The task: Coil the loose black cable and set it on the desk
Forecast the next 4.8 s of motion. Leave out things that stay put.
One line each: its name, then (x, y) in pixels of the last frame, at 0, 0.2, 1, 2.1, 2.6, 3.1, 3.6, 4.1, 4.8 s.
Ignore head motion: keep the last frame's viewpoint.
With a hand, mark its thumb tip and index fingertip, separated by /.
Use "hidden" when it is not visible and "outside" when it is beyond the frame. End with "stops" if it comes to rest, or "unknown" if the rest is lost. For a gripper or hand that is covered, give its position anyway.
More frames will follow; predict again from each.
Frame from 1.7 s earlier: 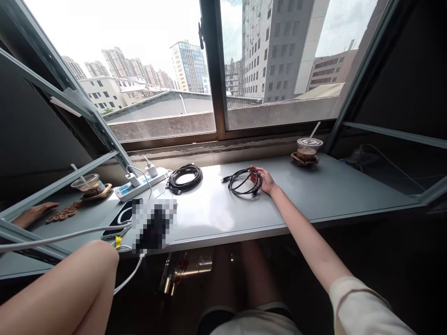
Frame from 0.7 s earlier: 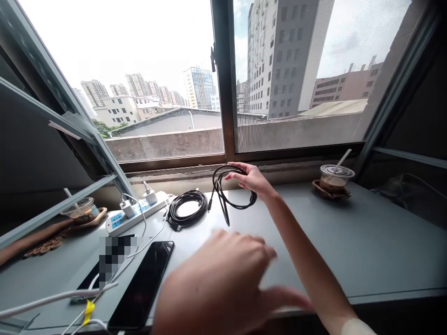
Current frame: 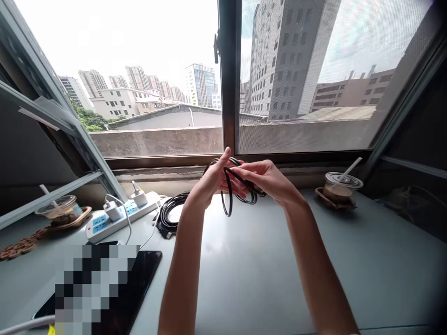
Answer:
short black cable: (236, 184) (230, 181) (232, 176) (234, 169) (243, 181) (243, 182) (258, 206) (234, 180) (231, 196)
left hand: (235, 153)/(247, 176) (236, 160)/(242, 166) (220, 146)/(214, 178) (227, 155)/(203, 148) (167, 136)/(166, 134) (214, 156)/(194, 127) (244, 181)/(260, 162) (208, 165)/(211, 153) (209, 168)/(230, 161)
right hand: (235, 173)/(230, 178) (239, 170)/(232, 160) (257, 145)/(246, 147) (280, 137)/(261, 144) (283, 145)/(274, 146) (276, 153)/(271, 144) (323, 141)/(298, 140) (330, 162)/(307, 160) (295, 224)/(277, 221)

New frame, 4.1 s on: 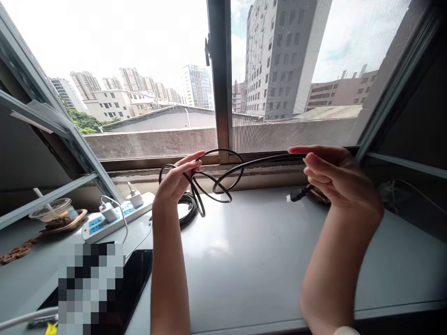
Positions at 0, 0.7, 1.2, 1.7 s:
short black cable: (223, 177) (221, 192) (234, 195) (255, 176)
left hand: (200, 164)/(203, 153) (199, 166)/(219, 159) (224, 166)/(239, 163) (210, 165)/(214, 179)
right hand: (306, 157)/(289, 157) (279, 215)/(265, 214) (233, 164)/(235, 174) (286, 132)/(273, 143)

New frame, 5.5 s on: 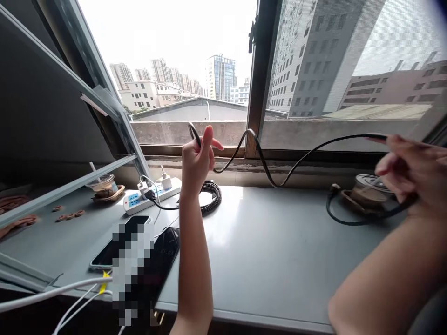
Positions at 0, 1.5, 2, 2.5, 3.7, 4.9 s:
short black cable: (276, 177) (306, 194) (281, 181) (252, 189) (273, 175) (279, 164)
left hand: (210, 128)/(222, 153) (305, 230)/(284, 232) (264, 185)/(242, 198) (236, 133)/(228, 165) (269, 170)/(274, 146) (264, 160)/(270, 177)
right hand: (379, 136)/(375, 163) (346, 123)/(355, 119) (342, 134)/(324, 144) (272, 150)/(257, 155) (278, 166)/(268, 157) (287, 150)/(284, 153)

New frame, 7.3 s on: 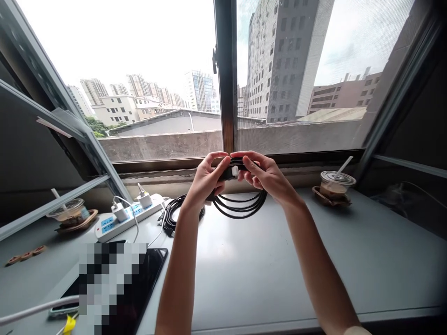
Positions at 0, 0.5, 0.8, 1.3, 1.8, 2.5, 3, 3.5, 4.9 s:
short black cable: (238, 189) (240, 187) (241, 182) (235, 208) (238, 211) (236, 209) (236, 209) (234, 207) (237, 209)
left hand: (232, 158)/(229, 158) (233, 167)/(233, 169) (234, 179)/(230, 189) (226, 200)/(225, 204) (246, 213)/(233, 196) (253, 215)/(248, 208) (247, 223)/(246, 220) (248, 223)/(244, 215) (227, 214)/(219, 206)
right hand: (245, 157)/(230, 157) (238, 161)/(240, 162) (244, 158)/(247, 157) (239, 193)/(238, 194) (242, 198)/(243, 198) stops

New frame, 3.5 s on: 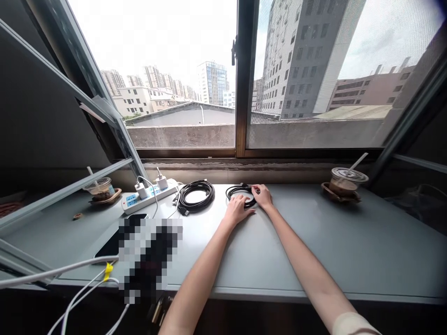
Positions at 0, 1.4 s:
left hand: (254, 210)/(250, 203) (235, 201)/(227, 193)

